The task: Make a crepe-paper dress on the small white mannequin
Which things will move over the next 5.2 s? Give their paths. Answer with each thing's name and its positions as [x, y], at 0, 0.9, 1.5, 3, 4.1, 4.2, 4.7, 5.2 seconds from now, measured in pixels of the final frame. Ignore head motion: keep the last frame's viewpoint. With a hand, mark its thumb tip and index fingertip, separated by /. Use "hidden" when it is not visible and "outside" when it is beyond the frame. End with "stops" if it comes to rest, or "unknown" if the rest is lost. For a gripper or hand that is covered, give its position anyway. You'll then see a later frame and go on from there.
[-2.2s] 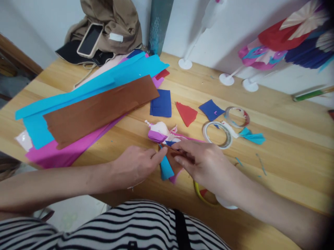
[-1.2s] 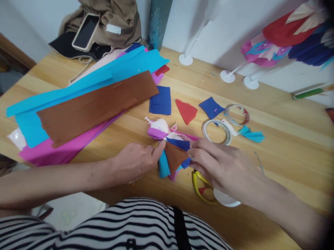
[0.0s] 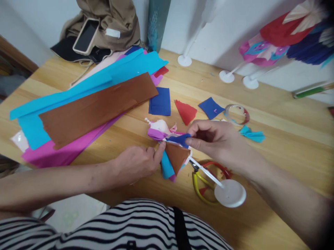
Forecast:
small white mannequin on a stand with crepe-paper dress: [176, 154] [174, 155] [174, 155] [175, 157] [178, 152] [178, 151] [181, 151] [183, 150]
left hand: [146, 155]/[162, 145] [145, 155]/[163, 144] [147, 151]/[161, 143] [164, 134]/[168, 135] [163, 138]/[178, 130] [163, 137]/[177, 129] [164, 145]/[168, 148] [167, 153]/[166, 152]
right hand: [182, 142]/[191, 144] [177, 149]/[167, 145] [177, 150]/[168, 148] [176, 150]/[168, 146] [186, 146]/[174, 144] [185, 146]/[173, 143] [184, 139]/[175, 143] [182, 135]/[173, 137]

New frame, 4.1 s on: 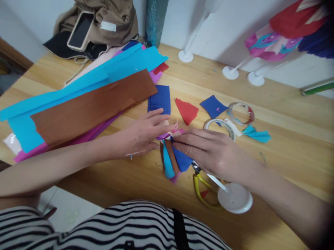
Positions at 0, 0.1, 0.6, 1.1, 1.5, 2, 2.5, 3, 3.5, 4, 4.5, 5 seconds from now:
small white mannequin on a stand with crepe-paper dress: [177, 154] [177, 154] [180, 154] [183, 152] [185, 149] [185, 148] [185, 148] [185, 149] [186, 148] stops
left hand: [161, 140]/[177, 131] [161, 138]/[177, 130] [162, 147]/[167, 150] [165, 156]/[165, 154] [168, 154]/[167, 153] [166, 147]/[167, 149] [166, 136]/[171, 137] [166, 137]/[171, 136] [166, 136]/[173, 135] stops
right hand: [186, 149]/[173, 146] [185, 149]/[172, 145] [184, 141]/[174, 145] [182, 136]/[173, 139] [180, 127]/[173, 126] [173, 129]/[174, 134] [176, 130]/[180, 136] [183, 119]/[174, 120] [186, 121]/[185, 128] [189, 121]/[188, 126] [186, 123]/[184, 123] [180, 121]/[176, 119]

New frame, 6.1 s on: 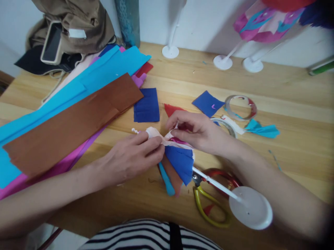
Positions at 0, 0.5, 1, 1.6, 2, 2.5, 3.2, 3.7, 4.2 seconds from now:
pink crepe-paper triangle: [178, 140] [183, 132] [182, 138] [181, 135] [185, 136] [189, 137] [182, 131] [185, 133] [179, 140]
right hand: [173, 133]/[169, 133] [172, 135]/[169, 142] [167, 145]/[170, 145] [169, 138]/[172, 142] [167, 137]/[169, 141] [180, 123]/[175, 121] [200, 133]/[197, 140] [201, 134]/[188, 137] [199, 143]/[187, 145]

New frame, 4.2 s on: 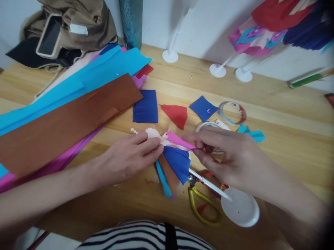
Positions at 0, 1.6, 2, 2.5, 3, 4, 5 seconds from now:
red crepe-paper triangle: [176, 115] [176, 115] [176, 115] [176, 115] [172, 111] [171, 146] [171, 141]
pink crepe-paper triangle: [180, 141] hidden [194, 139] [190, 135] stops

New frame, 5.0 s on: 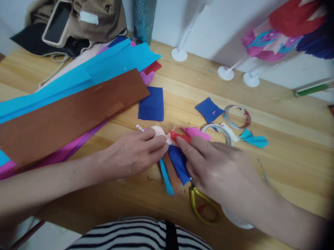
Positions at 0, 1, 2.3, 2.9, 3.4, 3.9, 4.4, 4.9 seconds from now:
small white mannequin on a stand with crepe-paper dress: [177, 161] hidden [176, 159] [177, 159] [183, 166] stops
red crepe-paper triangle: [178, 139] [178, 141] [176, 143] [179, 144] [185, 151] [190, 151] [189, 151] [187, 152]
pink crepe-paper triangle: [197, 133] [197, 133] [197, 133] [197, 133] [197, 133] [197, 133] [199, 130] [182, 135]
right hand: [192, 151]/[179, 139] [187, 161]/[172, 153] [171, 165]/[172, 153] [175, 162]/[172, 151] [203, 145]/[194, 157] unknown

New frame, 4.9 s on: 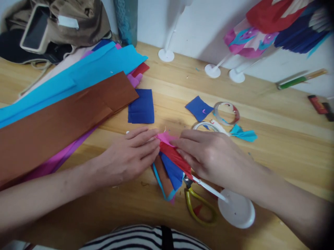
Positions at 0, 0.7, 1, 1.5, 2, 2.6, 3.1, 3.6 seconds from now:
pink crepe-paper triangle: [168, 140] [171, 141] [168, 141] [179, 143] [178, 144] [178, 145] stops
left hand: [153, 158]/[161, 150] [155, 158]/[162, 150] [155, 160]/[161, 150] [155, 158]/[160, 151] [156, 158]/[159, 151] [158, 158]/[155, 156] [159, 160]/[153, 158] [158, 160]/[156, 159]
right hand: [179, 145]/[174, 151] [179, 151]/[176, 157] [177, 154]/[175, 156] [196, 132]/[183, 137] [185, 138]/[177, 146] [165, 128]/[162, 133] [169, 128]/[165, 132] [166, 128]/[161, 126]

